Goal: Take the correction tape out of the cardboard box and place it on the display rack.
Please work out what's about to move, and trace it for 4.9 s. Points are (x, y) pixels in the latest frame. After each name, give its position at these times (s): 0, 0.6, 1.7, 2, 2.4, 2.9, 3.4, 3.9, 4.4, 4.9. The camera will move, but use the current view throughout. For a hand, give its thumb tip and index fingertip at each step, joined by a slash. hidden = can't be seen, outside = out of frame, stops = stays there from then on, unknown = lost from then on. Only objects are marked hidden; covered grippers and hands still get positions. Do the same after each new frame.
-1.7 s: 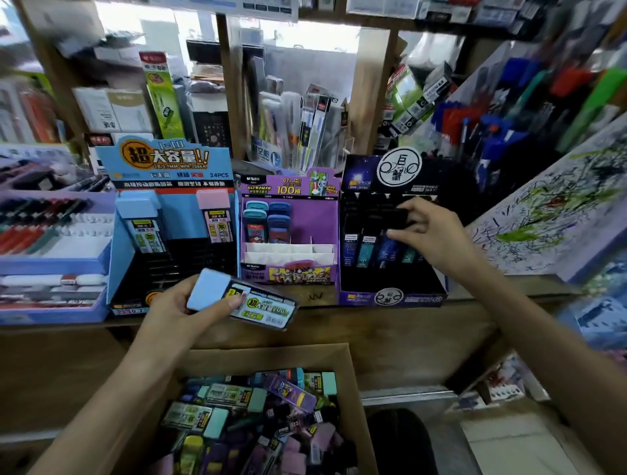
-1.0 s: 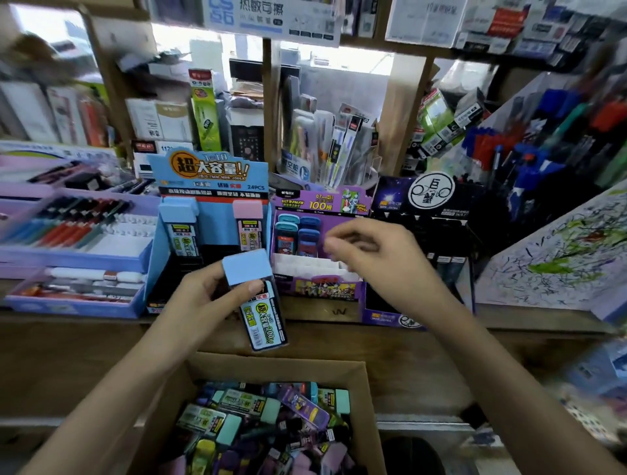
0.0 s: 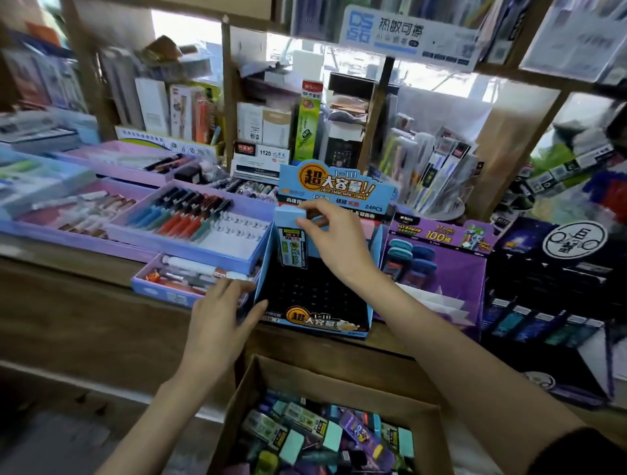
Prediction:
purple cartoon refill case: (366, 439) (366, 439) (366, 439) (366, 439) (356, 458) (366, 462) (374, 428) (384, 420) (469, 343) (467, 260)
slim black and red tube with clear back: hidden hidden hidden hidden hidden hidden outside (364, 459) (370, 375) (374, 331)
purple cartoon refill case: hidden hidden hidden hidden outside outside outside outside (357, 395) (360, 349)
left hand: (263, 301)/(254, 290) (264, 301)/(253, 288) outside/(287, 442) outside/(303, 466) outside outside outside (381, 455)/(377, 436) (392, 377)/(381, 361) (396, 328)/(384, 315)
right hand: (297, 218)/(298, 206) (299, 231)/(301, 218) outside/(375, 424) outside/(365, 443) outside/(363, 457) (371, 470)/(367, 460) (371, 438)/(371, 440) (381, 427)/(378, 430) (476, 355)/(466, 344) (474, 253)/(476, 241)

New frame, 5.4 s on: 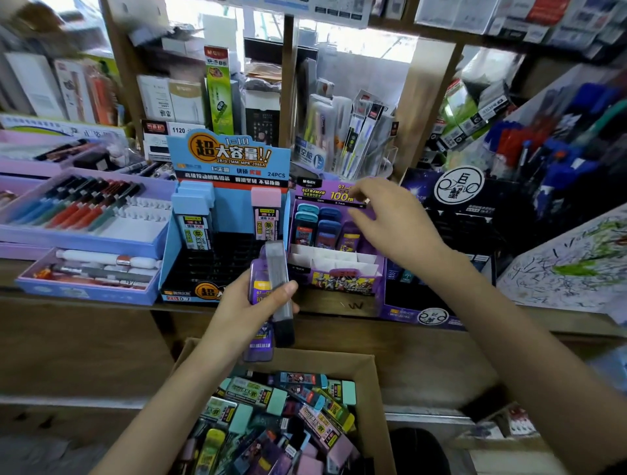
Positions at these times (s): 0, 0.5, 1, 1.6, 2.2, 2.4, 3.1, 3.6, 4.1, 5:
slim black and red tube with clear back: (279, 292) (289, 259) (298, 274) (478, 259) (454, 268) (448, 274) stops
purple cartoon refill case: (260, 309) (271, 295) (283, 294) (312, 303) (341, 301) (345, 300) (344, 281) (362, 221) (359, 224) (349, 232)
left hand: (293, 285)/(289, 275) (297, 261)/(294, 253) (311, 268)/(311, 269) (327, 284)/(334, 281) (354, 282)/(359, 275) (358, 283)/(363, 274) (360, 274)/(356, 268) (325, 285)/(328, 263) (317, 291)/(321, 273) (322, 288)/(328, 264)
right hand: (349, 207)/(350, 195) (295, 296)/(308, 295) (332, 285)/(339, 275) (484, 239)/(494, 226) (452, 253)/(460, 241) (459, 245)/(466, 235) (353, 258)/(349, 243) (366, 204)/(365, 192) (358, 206)/(355, 195) (346, 232)/(350, 202)

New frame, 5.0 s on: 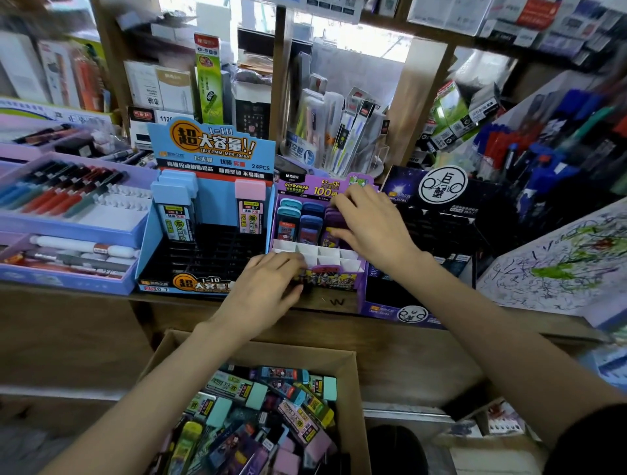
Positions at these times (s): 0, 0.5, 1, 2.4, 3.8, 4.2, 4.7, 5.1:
wide refill case with pink cap: (305, 428) (305, 428) (299, 420) (303, 426) (261, 191) (247, 204) (250, 208) (251, 208)
purple cartoon refill case: hidden hidden hidden (220, 437) (159, 299) (135, 303) (139, 304) (156, 302)
teal refill case with red label: hidden hidden hidden (242, 388) (171, 237) (146, 239) (148, 241) (166, 237)
slim purple-pink tube with black cap: hidden hidden hidden (249, 396) (192, 262) (171, 266) (174, 266) (190, 262)
left hand: (304, 282)/(311, 259) (249, 414)/(253, 394) (229, 463)/(216, 428) (245, 430)/(241, 424) (191, 271)/(187, 276) (169, 277)/(162, 281) (172, 277)/(164, 279) (186, 272)/(188, 274)
right hand: (330, 228)/(335, 198) (314, 385)/(316, 381) (299, 431)/(313, 410) (308, 416)/(312, 398) (279, 167)/(276, 164) (249, 184)/(250, 179) (254, 194)/(255, 184) (213, 232)/(216, 227)

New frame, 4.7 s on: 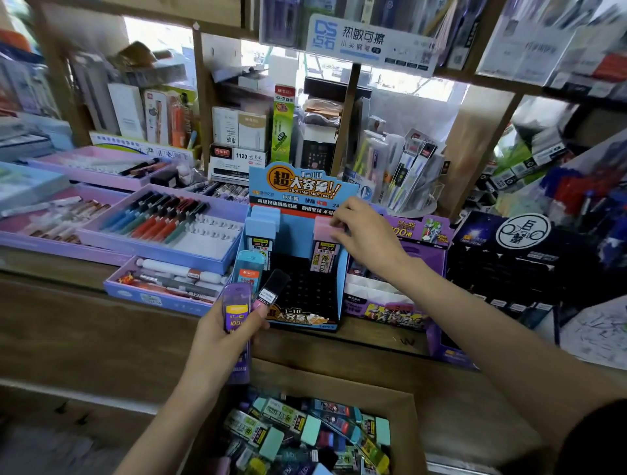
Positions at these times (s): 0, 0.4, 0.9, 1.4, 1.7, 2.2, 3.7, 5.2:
purple cartoon refill case: (237, 331) (256, 331) (323, 330) (385, 343) (391, 347) (403, 350) (279, 321) (420, 256)
teal refill case with red label: (247, 272) (266, 270) (339, 280) (403, 293) (410, 297) (422, 300) (417, 244) (356, 256)
slim purple-pink tube with black cap: (266, 297) (286, 295) (431, 296) (545, 315) (524, 321) stops
left hand: (264, 308)/(258, 309) (285, 305)/(284, 306) (357, 313)/(357, 312) (430, 327)/(426, 336) (441, 335)/(432, 337) (455, 342)/(443, 342) (308, 305)/(299, 312) (374, 315)/(379, 286)
right hand: (332, 231)/(333, 221) (306, 268)/(306, 263) (455, 274)/(462, 260) (564, 296)/(563, 283) (545, 304)/(540, 289) (549, 303)/(545, 297) (434, 224)/(438, 219) (444, 242)/(445, 237)

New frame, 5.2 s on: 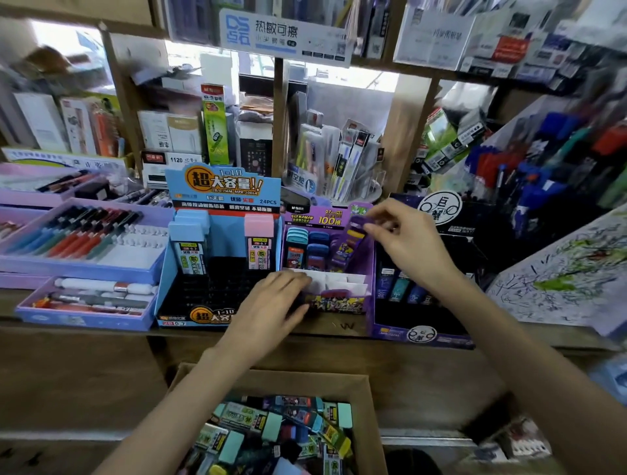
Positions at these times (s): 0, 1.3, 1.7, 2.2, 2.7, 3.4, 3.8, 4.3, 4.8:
purple cartoon refill case: (350, 242) (338, 263) stops
slim purple-pink tube with black cap: hidden hidden hidden hidden hidden hidden outside (315, 457) (343, 391)
slim teal-blue tube with black cap: hidden hidden hidden hidden hidden hidden hidden (310, 442) (312, 411)
slim pink and blue tube with black cap: hidden hidden hidden hidden hidden hidden hidden (292, 460) (295, 414)
left hand: (309, 304)/(312, 275) (275, 410)/(278, 392) outside outside outside outside outside outside/(321, 458) (323, 420)/(322, 403)
right hand: (364, 226)/(364, 221) (344, 357)/(341, 346) outside outside outside outside outside/(327, 467) (318, 425)/(313, 417) (354, 372)/(351, 380)

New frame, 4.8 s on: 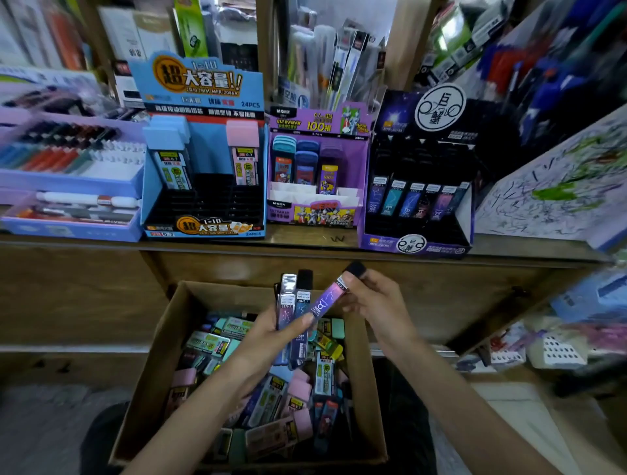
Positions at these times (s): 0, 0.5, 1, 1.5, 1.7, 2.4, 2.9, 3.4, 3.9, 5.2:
slim purple-pink tube with black cap: (331, 295) (462, 190) (467, 199) (462, 201) hidden hidden hidden hidden (473, 195) hidden
slim teal-blue tube with black cap: (302, 311) (320, 240) (349, 242) (364, 235) (370, 231) (404, 180) (381, 196) stops
slim pink and blue tube with black cap: (285, 313) (300, 244) (331, 244) (345, 238) (351, 235) (313, 238) (312, 235) (331, 238) (364, 242) (401, 192)
slim navy tube with black cap: hidden (314, 281) (342, 282) (357, 278) (360, 279) (313, 282) (304, 273) (321, 267) (352, 263) (320, 254)
left hand: (311, 317)/(312, 306) (326, 244)/(330, 245) (355, 246)/(355, 246) (369, 239)/(372, 233) (377, 237)/(377, 230) (331, 228)/(329, 246) (332, 234)/(323, 248) (352, 232)/(342, 244) (385, 239)/(385, 240) (332, 221)/(337, 237)
right hand: (342, 278)/(339, 284) (479, 162)/(480, 167) (470, 187)/(471, 185) (471, 179)/(482, 156) (427, 184)/(424, 181) (411, 166)/(414, 161) (385, 185)/(384, 172) (393, 182)/(394, 201) (376, 224)/(381, 222) (413, 175)/(415, 168)

